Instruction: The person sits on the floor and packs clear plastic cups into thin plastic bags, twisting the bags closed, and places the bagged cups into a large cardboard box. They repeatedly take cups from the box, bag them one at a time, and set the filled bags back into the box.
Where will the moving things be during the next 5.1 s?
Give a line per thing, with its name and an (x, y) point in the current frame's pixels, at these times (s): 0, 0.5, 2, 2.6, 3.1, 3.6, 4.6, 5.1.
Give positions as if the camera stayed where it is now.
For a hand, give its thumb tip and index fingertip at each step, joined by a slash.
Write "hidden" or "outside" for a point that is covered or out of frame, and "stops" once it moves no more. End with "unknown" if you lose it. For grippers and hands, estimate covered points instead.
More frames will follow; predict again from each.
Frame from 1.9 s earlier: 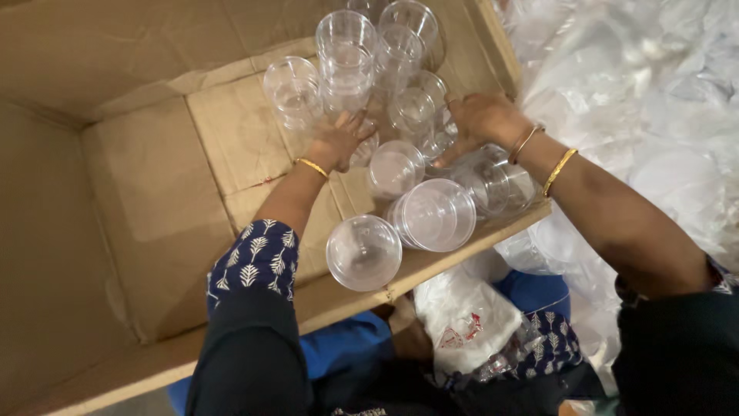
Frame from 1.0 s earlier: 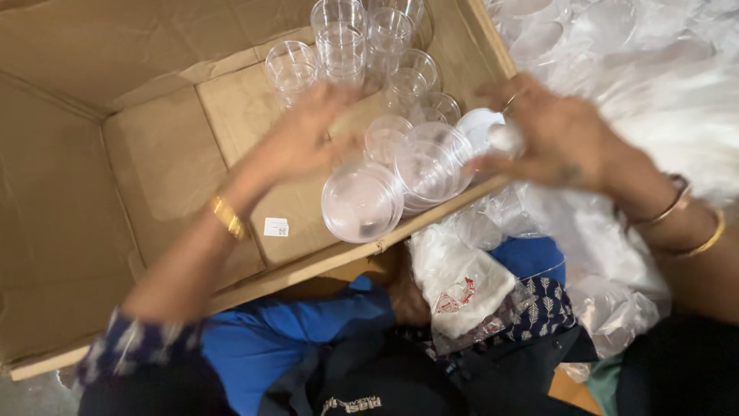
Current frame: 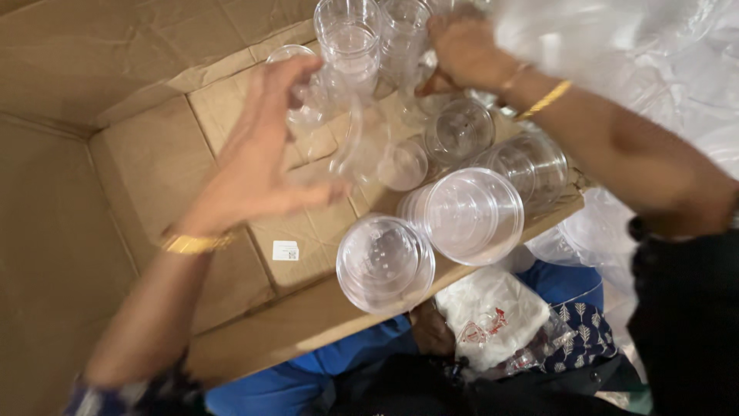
clear plastic cup: (335, 136) (400, 288) stops
clear plastic cup: (439, 69) (559, 185) (508, 196) (493, 205) stops
clear plastic cup: hidden hidden hidden (601, 169) (557, 136) (539, 119) (611, 166) (611, 166)
thin translucent plastic bag: hidden hidden hidden hidden hidden hidden (566, 344) (563, 383)
bunch of thin white plastic bags: (566, 40) outside hidden outside outside (723, 189) (666, 307) (630, 380)
left hand: (334, 192)/(306, 73) (401, 339)/(415, 226) (482, 259)/(544, 150) (537, 79)/(507, 89) (550, 90)/(528, 118) (543, 122)/(545, 90) (539, 368)/(537, 344) (553, 407)/(535, 374)
right hand: (417, 98)/(439, 28) (545, 239)/(572, 145) unknown

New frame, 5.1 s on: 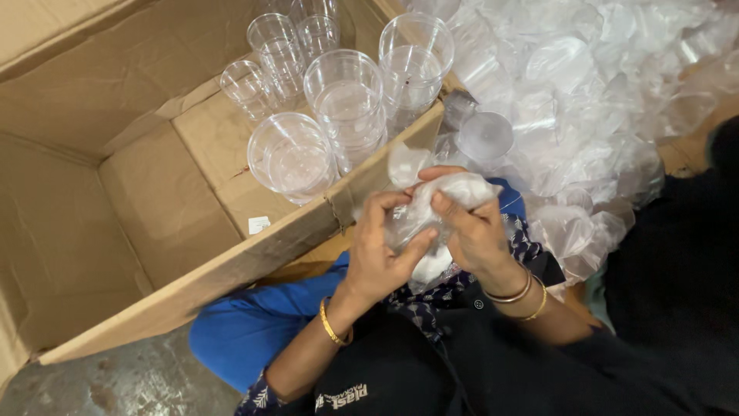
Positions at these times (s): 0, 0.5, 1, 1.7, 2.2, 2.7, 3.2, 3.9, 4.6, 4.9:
clear plastic cup: (290, 154) (290, 154) (290, 154) (297, 155) (386, 299) hidden hidden hidden hidden hidden
thin translucent plastic bag: (427, 208) (421, 210) (394, 250) (323, 176) (395, 278) hidden hidden hidden hidden hidden
thin translucent plastic bag: hidden hidden hidden hidden hidden hidden (452, 200) (454, 195) (425, 211) (420, 204)
bunch of thin white plastic bags: (468, 191) (461, 197) (442, 194) (437, 158) (473, 126) outside (519, 175) (503, 176) (466, 194) (459, 193)
left hand: (426, 229)/(408, 208) (411, 226)/(400, 218) (345, 242)/(344, 240) (274, 174)/(240, 153) (365, 278)/(385, 231) (416, 220)/(411, 181) (427, 199)/(429, 188) (439, 215)/(432, 184) (420, 210)/(408, 201) (407, 207)/(399, 214)
right hand: (433, 198)/(429, 173) (426, 192)/(427, 191) (435, 196)/(426, 207) (372, 159)/(367, 132) (422, 196)/(417, 197) (632, 43)/(672, 4) (474, 185)/(485, 141) (486, 178)/(480, 132) (430, 195)/(437, 191) (421, 205)/(425, 196)

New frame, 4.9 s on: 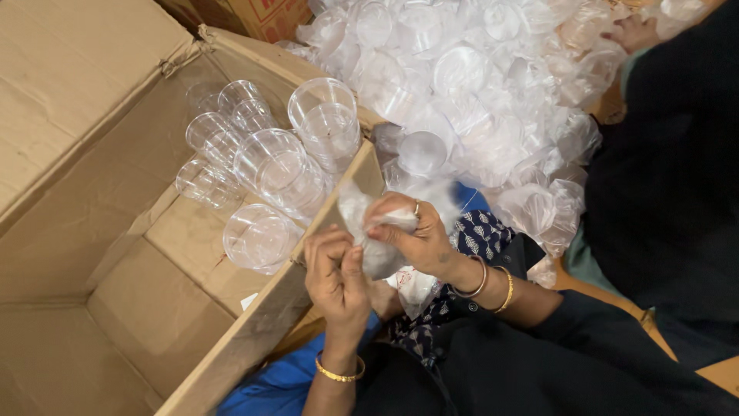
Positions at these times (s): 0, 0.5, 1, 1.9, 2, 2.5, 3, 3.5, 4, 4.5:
clear plastic cup: (274, 168) (274, 168) (274, 168) (274, 168) (274, 168) (274, 168) (274, 168) (274, 168) (285, 164) (338, 274)
thin translucent plastic bag: (372, 237) (381, 258) (374, 256) (370, 258) (369, 263) (370, 247) (379, 263) (351, 246) (310, 198) (349, 282)
bunch of thin white plastic bags: (404, 214) (411, 198) (400, 221) (402, 218) (405, 215) (405, 208) (403, 212) (423, 187) (424, 170) (421, 161)
left hand: (359, 245)/(355, 252) (361, 261)/(353, 260) (363, 269)/(352, 251) (332, 259)/(342, 259) (328, 255)/(332, 252) (330, 262)/(334, 260) (325, 254)/(330, 254) (290, 256)/(278, 242) (269, 182)/(248, 173) (302, 298)/(331, 231)
right hand: (375, 236)/(376, 228) (377, 239)/(377, 231) (387, 230)/(386, 236) (388, 218)/(386, 228) (392, 216)/(391, 229) (388, 208)/(388, 219) (391, 211)/(388, 225) (408, 201)/(425, 193) (331, 163)/(325, 157) (375, 206)/(361, 204)

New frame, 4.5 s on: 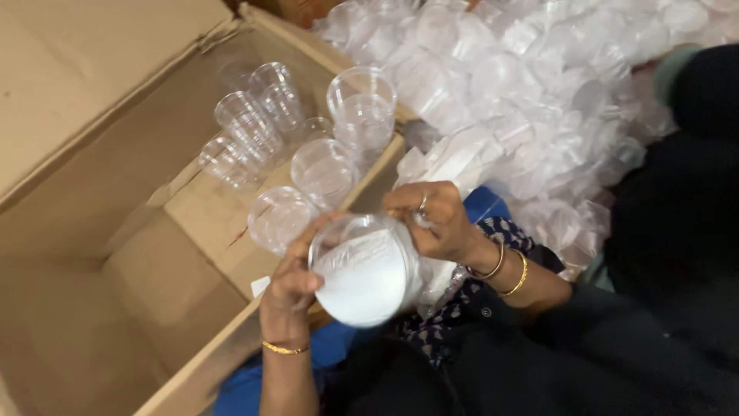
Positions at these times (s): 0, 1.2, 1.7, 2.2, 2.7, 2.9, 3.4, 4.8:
thin translucent plastic bag: hidden hidden hidden hidden (417, 264) (417, 251) (423, 259) (395, 125)
bunch of thin white plastic bags: (456, 162) (468, 157) (540, 79) (502, 132) (436, 213) (439, 217) (448, 217) (520, 143)
left hand: (322, 288)/(355, 223) (378, 257)/(380, 243) (358, 268)/(358, 256) (375, 252)/(370, 235) (400, 245)/(391, 236) (398, 242)/(393, 242) (408, 252)/(404, 246) (348, 129)/(327, 110)
right hand: (403, 203)/(390, 199) (416, 193)/(409, 166) (450, 144)/(457, 123) (471, 140)/(473, 119) (420, 223)/(418, 206) (421, 223)/(429, 214) (423, 226)/(422, 231) (436, 102)/(441, 78)

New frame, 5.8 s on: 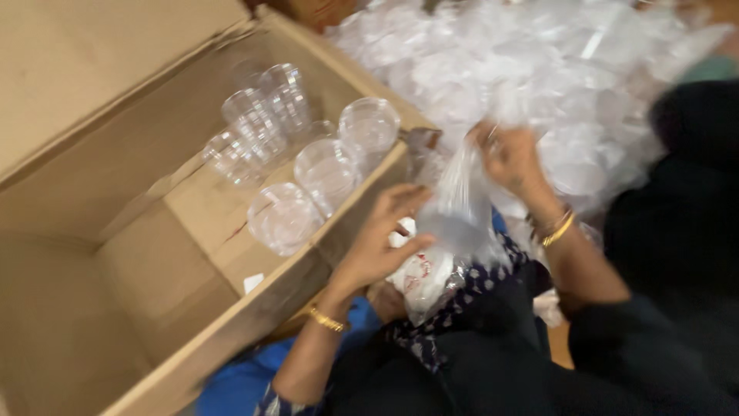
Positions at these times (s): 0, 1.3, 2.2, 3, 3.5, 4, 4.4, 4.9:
thin translucent plastic bag: hidden (411, 249) (407, 262) (418, 275) (409, 279) (418, 276) (409, 280) (406, 282)
bunch of thin white plastic bags: (514, 116) (424, 198) (430, 203) (414, 204) (427, 222) (414, 198) (430, 210) (392, 214)
left hand: (431, 246)/(432, 203) (398, 261)/(384, 241) (396, 254)/(390, 249) (399, 256)/(392, 251) (383, 249)/(385, 257) (397, 258)/(395, 250) (400, 265)/(393, 266) (381, 264)/(379, 266)
right hand: (484, 134)/(474, 136) (423, 235)/(415, 226) (412, 238)/(417, 223) (411, 246)/(427, 228) (405, 256)/(417, 246) (408, 249)/(411, 242) (408, 242)/(411, 248) (407, 251)/(424, 231)

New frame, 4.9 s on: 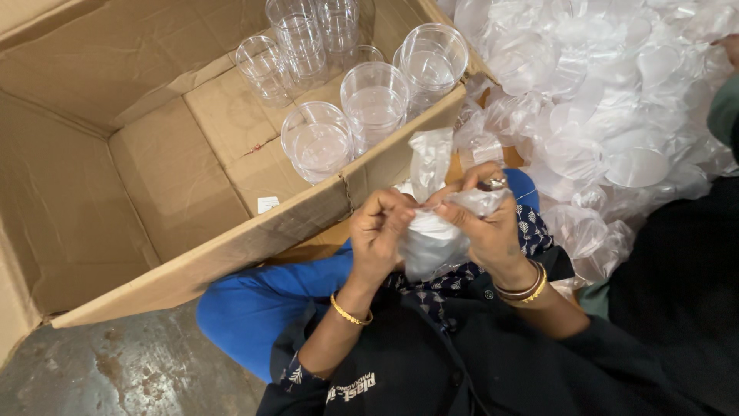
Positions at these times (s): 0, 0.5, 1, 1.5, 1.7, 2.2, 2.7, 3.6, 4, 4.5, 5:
clear plastic cup: (316, 138) (316, 138) (316, 138) (316, 138) (316, 138) (316, 138) (316, 138) (316, 138) (316, 138) (324, 147) (342, 210)
thin translucent plastic bag: (434, 237) (433, 229) (420, 245) (422, 234) (417, 225) (424, 216) (421, 224) (349, 207) (351, 182) (338, 176) (351, 223)
bunch of thin white plastic bags: (436, 162) (440, 156) (405, 175) (442, 153) (435, 151) (465, 154) (459, 153) (446, 177) (489, 169) (438, 177) (439, 153)
left hand: (412, 212)/(409, 214) (436, 222)/(427, 209) (387, 214)/(393, 226) (384, 200)/(390, 211) (371, 191)/(382, 198) (401, 200)/(399, 193) (410, 217)/(410, 216) (301, 200)/(298, 182) (297, 169)/(294, 163) (307, 162)/(286, 143) (298, 221)/(315, 168)
right hand: (443, 205)/(467, 188) (443, 205)/(453, 196) (450, 194)/(441, 210) (434, 199)/(429, 213) (428, 209)/(430, 208) (433, 200)/(447, 190) (433, 194)/(432, 197) (407, 197)/(407, 190) (392, 156)/(392, 137) (373, 156)/(368, 146) (396, 220)/(401, 212)

